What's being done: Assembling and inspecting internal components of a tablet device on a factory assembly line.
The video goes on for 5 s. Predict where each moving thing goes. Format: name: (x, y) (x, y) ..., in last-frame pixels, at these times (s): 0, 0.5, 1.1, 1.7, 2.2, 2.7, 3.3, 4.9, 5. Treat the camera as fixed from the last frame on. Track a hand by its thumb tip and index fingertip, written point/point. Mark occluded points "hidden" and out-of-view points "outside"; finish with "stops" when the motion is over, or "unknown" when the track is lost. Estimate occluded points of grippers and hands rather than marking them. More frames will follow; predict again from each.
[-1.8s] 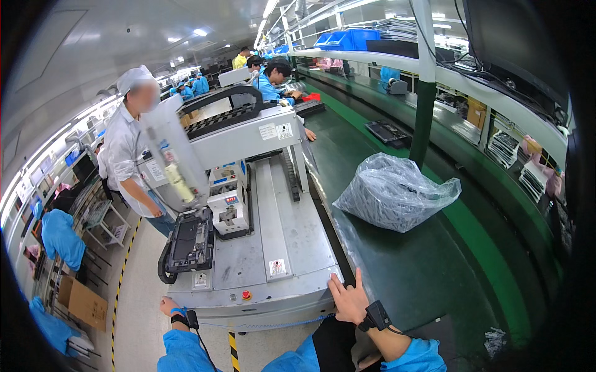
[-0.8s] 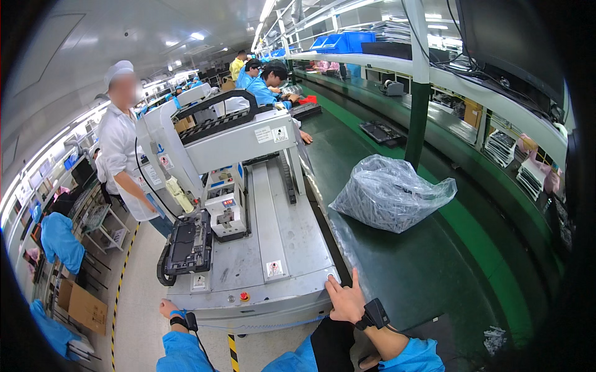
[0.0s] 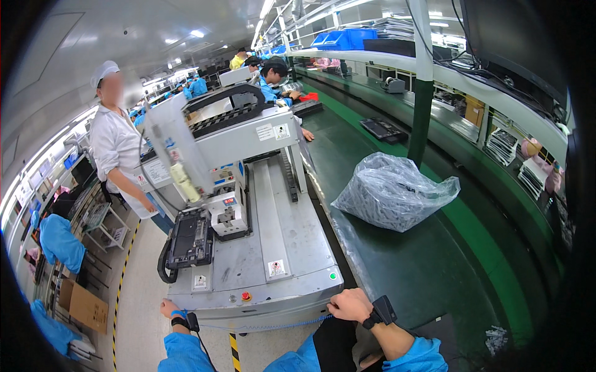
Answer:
left hand: (164, 298)/(169, 300) (164, 298)/(170, 300) (164, 297)/(169, 299) (163, 298)/(169, 300) (163, 297)/(168, 299) (163, 297)/(169, 299) (163, 297)/(169, 299) (170, 293)/(166, 293) (189, 289)/(181, 288)
right hand: (332, 306)/(336, 305) (332, 308)/(340, 308) (331, 308)/(339, 308) (334, 310)/(325, 286) (333, 311)/(323, 285) (335, 311)/(323, 284) (334, 312)/(323, 285) (326, 306)/(317, 281) (327, 308)/(316, 281)

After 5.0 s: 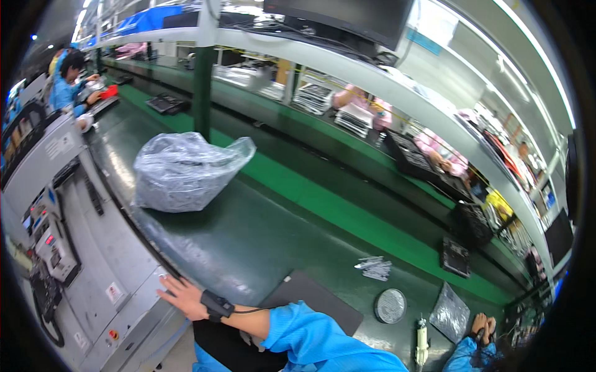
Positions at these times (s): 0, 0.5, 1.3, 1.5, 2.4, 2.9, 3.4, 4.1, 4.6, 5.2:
left hand: (88, 353)/(84, 355) (173, 276)/(167, 270) unknown
right hand: (188, 307)/(159, 287) (184, 309)/(161, 286) (192, 306)/(169, 289) (176, 290)/(168, 281) (123, 239)/(129, 234) (123, 230)/(131, 223) (89, 273)/(86, 273) (93, 275)/(93, 276) (92, 280)/(92, 279) (80, 265)/(74, 262)

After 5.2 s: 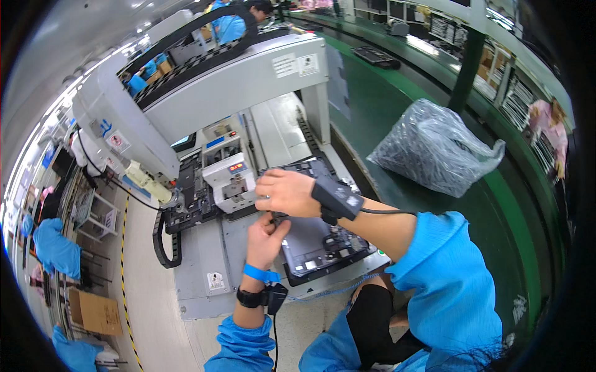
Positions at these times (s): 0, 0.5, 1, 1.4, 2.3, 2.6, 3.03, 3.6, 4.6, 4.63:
open tablet chassis: (315, 226) (415, 259) (502, 317) (495, 317) (476, 309) (477, 308) (474, 306) stops
left hand: (289, 222)/(286, 215) (358, 268)/(355, 233) (491, 321)/(495, 289) (469, 325)/(472, 297) (448, 363)/(464, 346) (454, 361)/(466, 346) (456, 361)/(464, 347) stops
right hand: (277, 210)/(269, 205) (459, 325)/(450, 295) (486, 365)/(484, 350) unknown

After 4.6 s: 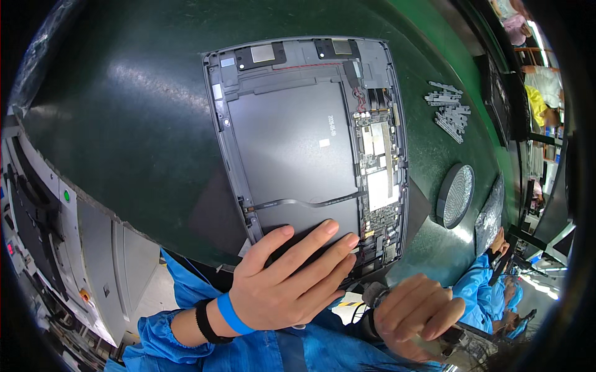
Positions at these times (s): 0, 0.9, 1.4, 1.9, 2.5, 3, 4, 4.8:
open tablet chassis: (311, 160) (320, 156) (326, 156) (324, 156) (330, 155) (320, 157) (327, 159) (329, 160)
cream electric screwdriver: (414, 330) (397, 336) (383, 344) (393, 339) (381, 346) (416, 341) (390, 339) (381, 337)
left hand: (343, 291)/(343, 262) (343, 284)/(347, 259) (346, 286)/(349, 260) (348, 285)/(350, 258) (344, 282)/(350, 257) (328, 293)/(339, 276) (320, 291)/(331, 282) (318, 293)/(331, 283)
right hand: (433, 363)/(433, 324) (409, 358)/(397, 347) outside (374, 369)/(401, 352) (373, 365)/(367, 354) (444, 358)/(441, 347) outside/(380, 360) (381, 343)/(374, 354)

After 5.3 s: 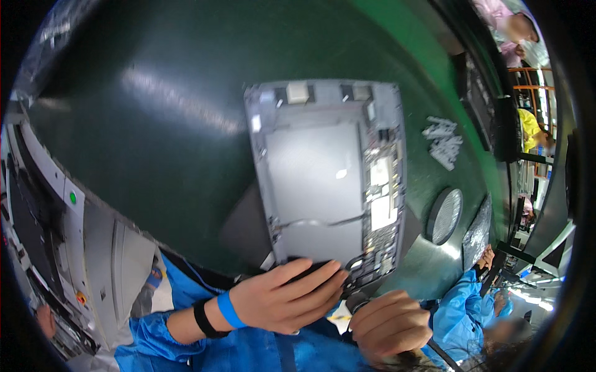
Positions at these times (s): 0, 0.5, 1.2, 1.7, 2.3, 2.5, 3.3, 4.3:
open tablet chassis: (328, 184) (316, 192) (290, 211) (305, 191) (303, 195) (292, 202) (296, 202) outside
cream electric screwdriver: (391, 335) (474, 274) (459, 257) (462, 257) (435, 299) (404, 310) (451, 278) (468, 267)
left hand: (318, 300)/(332, 291) (317, 296)/(336, 286) (279, 291)/(307, 283) (267, 300)/(281, 268) (237, 153)/(234, 104) (216, 175)/(205, 141) (209, 216)/(190, 218) (231, 195)/(214, 170)
right hand: (387, 348)/(379, 344) (491, 268)/(484, 274) (467, 257)/(448, 265) (472, 249)/(449, 266) (452, 298)/(424, 297) (422, 308)/(383, 309) (465, 275)/(453, 258) (420, 17)/(411, 9)

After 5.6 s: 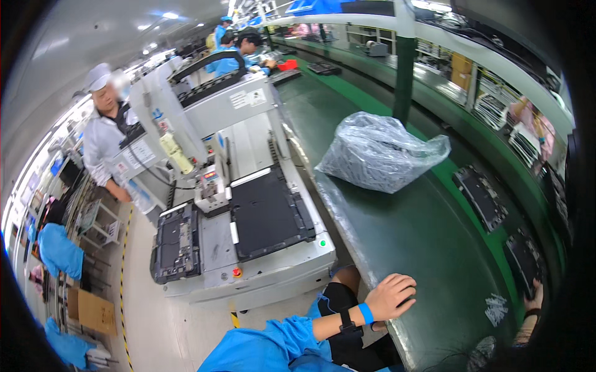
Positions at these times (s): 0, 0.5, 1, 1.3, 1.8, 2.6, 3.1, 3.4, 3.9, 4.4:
open tablet chassis: (524, 260) (436, 333) (413, 343) stops
thin gray metal bracket: hidden hidden hidden (480, 316) (473, 317) (448, 324) (437, 357) (445, 341) stops
left hand: (414, 300)/(414, 292) (385, 305)/(393, 295) (369, 326)/(378, 304) (412, 327)/(423, 316) (435, 329)/(454, 312) (451, 322)/(452, 327) (435, 352)/(437, 350) (448, 322)/(447, 323) (443, 330)/(445, 329) (441, 330)/(444, 329)
right hand: (537, 283)/(536, 281) (445, 366)/(460, 354) (470, 356)/(479, 350) (486, 327)/(491, 321) (478, 326)/(481, 323) (458, 339)/(468, 328) (446, 361)/(448, 360) (450, 355)/(449, 358) (453, 352)/(451, 356) (454, 346)/(461, 353)

